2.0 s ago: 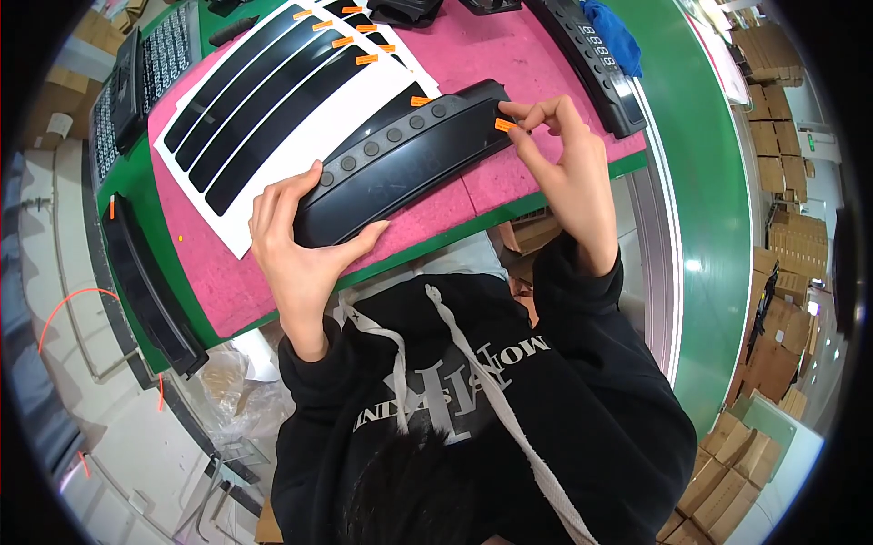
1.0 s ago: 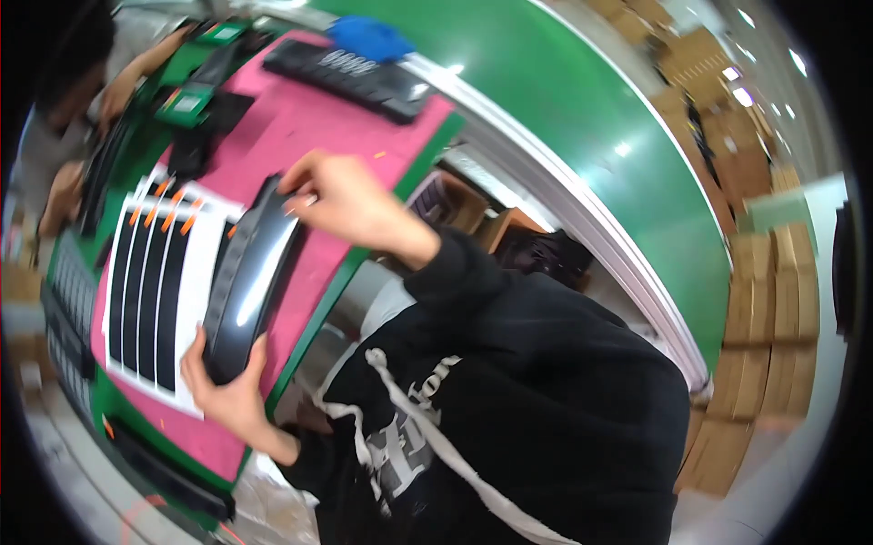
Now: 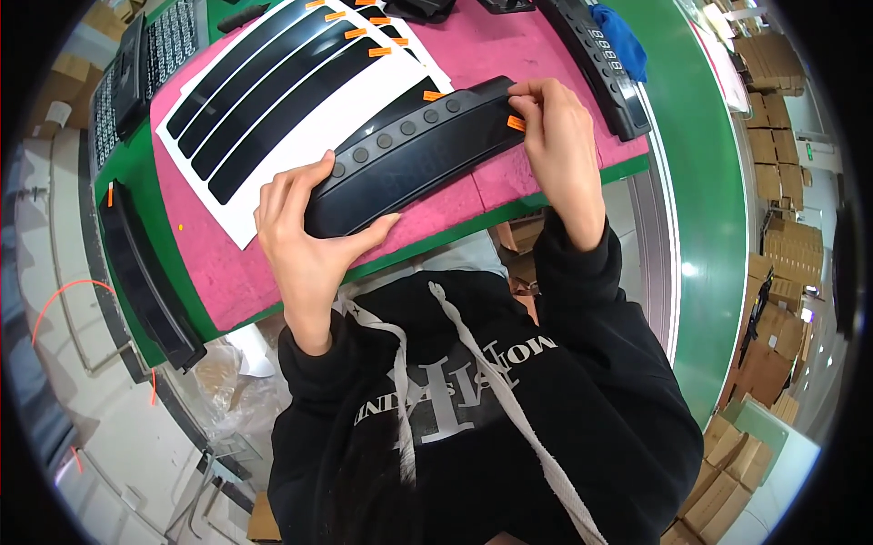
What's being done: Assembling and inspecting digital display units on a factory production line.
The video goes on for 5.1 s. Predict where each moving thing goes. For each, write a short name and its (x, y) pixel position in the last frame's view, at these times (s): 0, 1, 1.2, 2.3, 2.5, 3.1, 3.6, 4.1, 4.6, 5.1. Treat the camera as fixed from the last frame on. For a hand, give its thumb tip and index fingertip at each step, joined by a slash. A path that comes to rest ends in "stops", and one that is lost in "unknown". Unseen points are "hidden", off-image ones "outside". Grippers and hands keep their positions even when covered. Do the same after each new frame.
dark curved cover film with orange tab: (416, 166) (346, 203) (324, 268) (310, 268) (307, 265) (290, 259) (290, 252) (294, 257) (301, 256) (306, 249)
left hand: (384, 214)/(332, 163) (361, 256)/(307, 202) (370, 310)/(311, 237) (311, 353)/(242, 260) (299, 339)/(246, 255) (292, 312)/(241, 245) (281, 301)/(243, 240) (295, 301)/(254, 235) (303, 305)/(258, 235) (309, 300)/(264, 230)
right hand: (514, 101)/(523, 92) (346, 365)/(333, 345) (355, 365)/(329, 346) (413, 199)/(383, 179) (461, 162)/(457, 142) (395, 234)/(384, 166) (434, 192)/(435, 122) (548, 140)/(548, 128) (413, 203)/(397, 185) (419, 199)/(400, 189)

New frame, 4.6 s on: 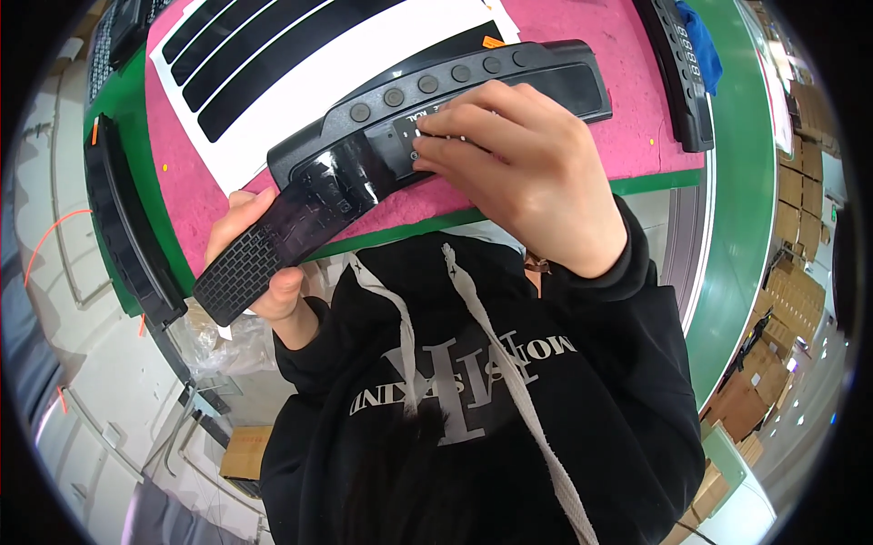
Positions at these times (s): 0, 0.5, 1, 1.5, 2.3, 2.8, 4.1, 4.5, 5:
black curved display console with buttons: (439, 117) (439, 117) (439, 115) (452, 121) (477, 147) stops
dark curved cover film with orange tab: (300, 218) (307, 210) (306, 211) (275, 135) (361, 34) (365, 40) (373, 29) (369, 35) (327, 20)
black overlay printed with white digits: (426, 131) (426, 131) (459, 127) (479, 145) (476, 156) stops
left hand: (297, 284)/(251, 185) (305, 279)/(259, 179) (302, 279)/(261, 180) (171, 196)/(229, 99) (232, 3)/outside (219, 6)/outside (220, 9)/outside (227, 5)/outside outside
right hand: (448, 169)/(434, 145) (456, 165)/(436, 149) (496, 137)/(452, 62) (486, 188)/(532, 89) (477, 127)/(486, 112) (487, 119)/(481, 111) (499, 120)/(495, 117) (501, 120)/(507, 116) (490, 116)/(492, 106)

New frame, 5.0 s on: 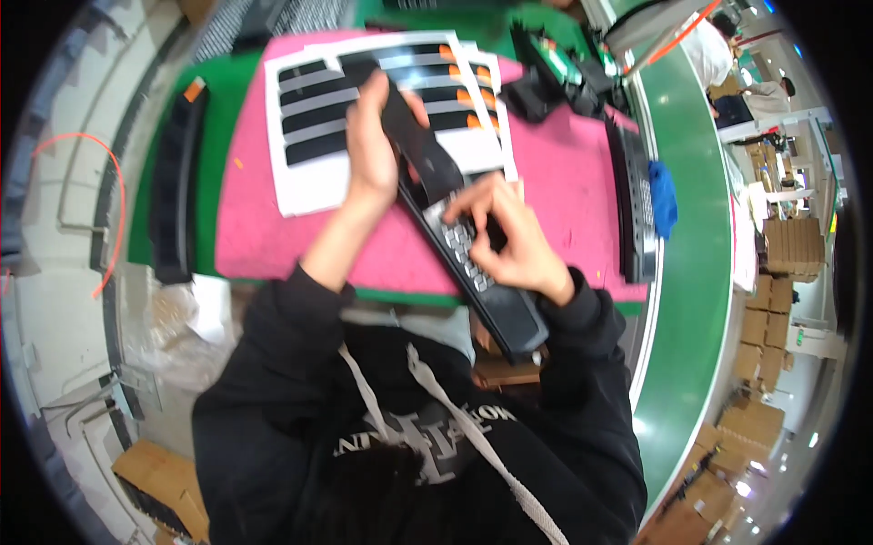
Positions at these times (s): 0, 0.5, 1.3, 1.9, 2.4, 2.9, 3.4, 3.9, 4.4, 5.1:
dark curved cover film with orange tab: (408, 131) (396, 135) (399, 135) (398, 148) (406, 152) (407, 156) (409, 156) stops
blade with black tape-wrapped handle: (386, 25) (386, 25) (615, 122) (497, 192) (487, 183) (474, 176) (474, 175) (480, 180) (494, 193) (519, 177)
left hand: (367, 72)/(419, 116) (356, 83)/(404, 123) (356, 74)/(405, 111) (345, 81)/(388, 108) (355, 67)/(395, 103) (338, 77)/(382, 105) (338, 77)/(384, 108) (339, 80)/(388, 109) (336, 83)/(384, 108) (334, 84)/(382, 105)
right hand: (483, 234)/(487, 226) (431, 85)/(439, 72) (605, 138)/(582, 85) (478, 194)/(482, 184) (464, 206)/(476, 187) (451, 203)/(463, 181) (455, 205)/(464, 185) (454, 205)/(467, 185) (464, 207)/(476, 191) (515, 196)/(521, 185)

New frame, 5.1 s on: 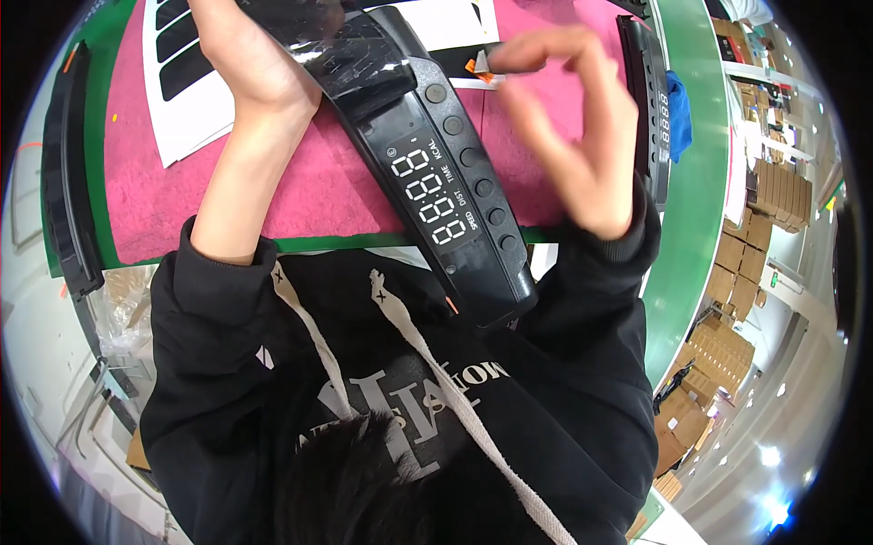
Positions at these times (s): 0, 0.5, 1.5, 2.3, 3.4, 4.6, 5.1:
dark curved cover film with orange tab: (334, 44) (349, 45) (358, 46) (354, 43) (370, 47) (380, 55) (381, 54)
black overlay printed with white digits: (430, 192) (430, 192) (430, 192) (434, 190) (432, 192) (430, 214) (438, 244)
right hand: (508, 86)/(521, 71) (492, 152)/(480, 139) (476, 143)/(478, 147) (434, 135)/(442, 112) (452, 141)/(451, 141) (420, 163)/(464, 118) (452, 242)/(466, 128)

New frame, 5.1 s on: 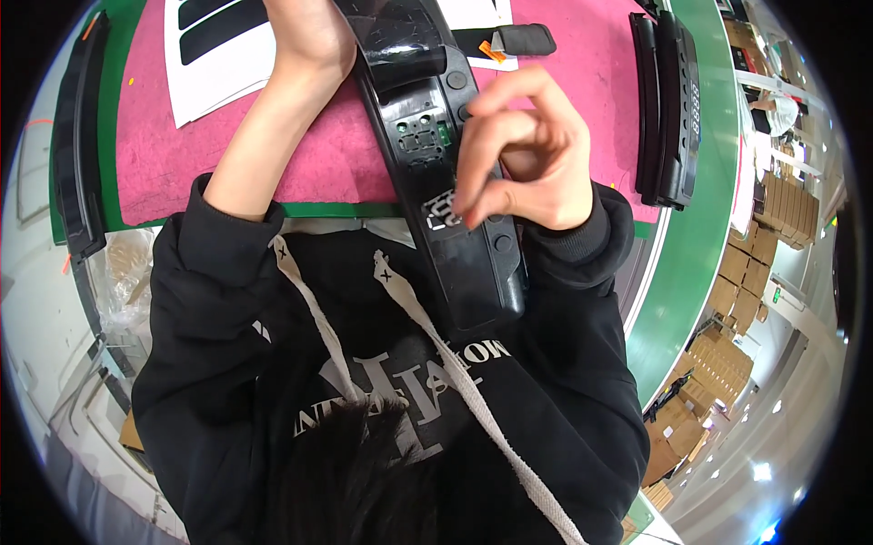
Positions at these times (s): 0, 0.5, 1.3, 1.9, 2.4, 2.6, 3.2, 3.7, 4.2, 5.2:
black curved display console with buttons: (443, 169) (443, 169) (443, 169) (443, 169) (443, 169) (443, 167) (433, 163) (440, 164) (440, 125) (480, 130)
dark curved cover film with orange tab: (397, 30) (408, 33) (413, 37) (415, 35) (402, 31) (385, 24) (340, 10) (350, 9) (296, 19) (273, 162)
black overlay printed with white digits: (445, 210) (443, 196) (440, 184) (440, 178) (437, 174) (434, 174) (420, 176) (430, 177) (449, 148) (482, 144)
left hand: outside outside outside outside outside outside outside outside outside (145, 184)/(216, 141)
right hand: (458, 211)/(477, 96) (423, 149)/(471, 100) (421, 133)/(471, 94) (414, 130)/(463, 85) (411, 141)/(465, 74) (405, 129)/(475, 50) (412, 98)/(448, 37) (443, 131)/(494, 45) (502, 239)/(520, 127) (428, 195)/(474, 127)

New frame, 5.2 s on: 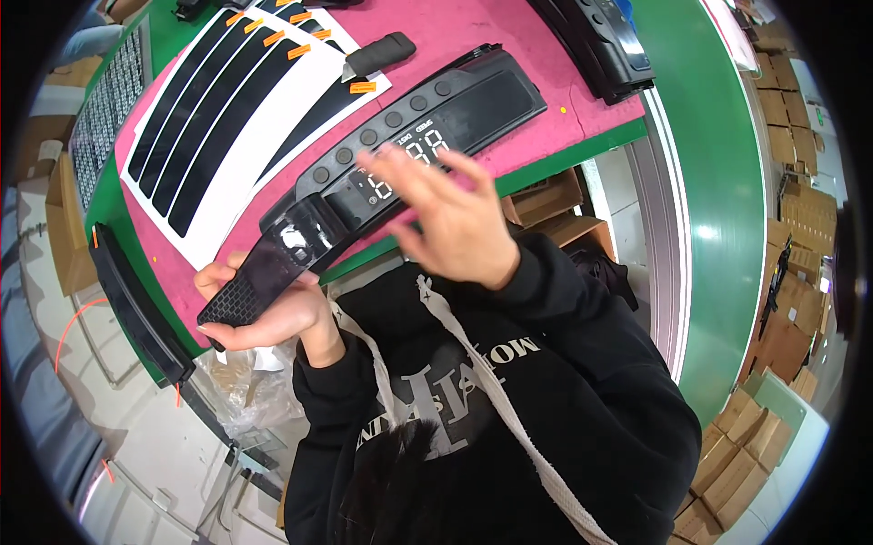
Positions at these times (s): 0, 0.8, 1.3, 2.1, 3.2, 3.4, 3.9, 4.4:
dark curved cover film with orange tab: (273, 266) (272, 263) (265, 267) (450, 131) (435, 146) (438, 144) (424, 163) (422, 162)
black overlay printed with white digits: (404, 163) (404, 163) (404, 163) hidden (418, 167) (408, 174) (411, 182) (403, 183)
left hand: (196, 322)/(229, 273) (196, 322)/(229, 270) (197, 331)/(208, 251) (459, 171)/(432, 109) (402, 218)/(335, 149) (398, 222)/(334, 152) (386, 226)/(329, 154) (399, 225)/(332, 153)
right hand: (401, 223)/(378, 160) (510, 138)/(527, 80) (523, 132)/(527, 89) (576, 103)/(559, 110) (532, 75)/(545, 78) (546, 55)/(568, 64) (521, 84)/(534, 88) (522, 93)/(536, 99)

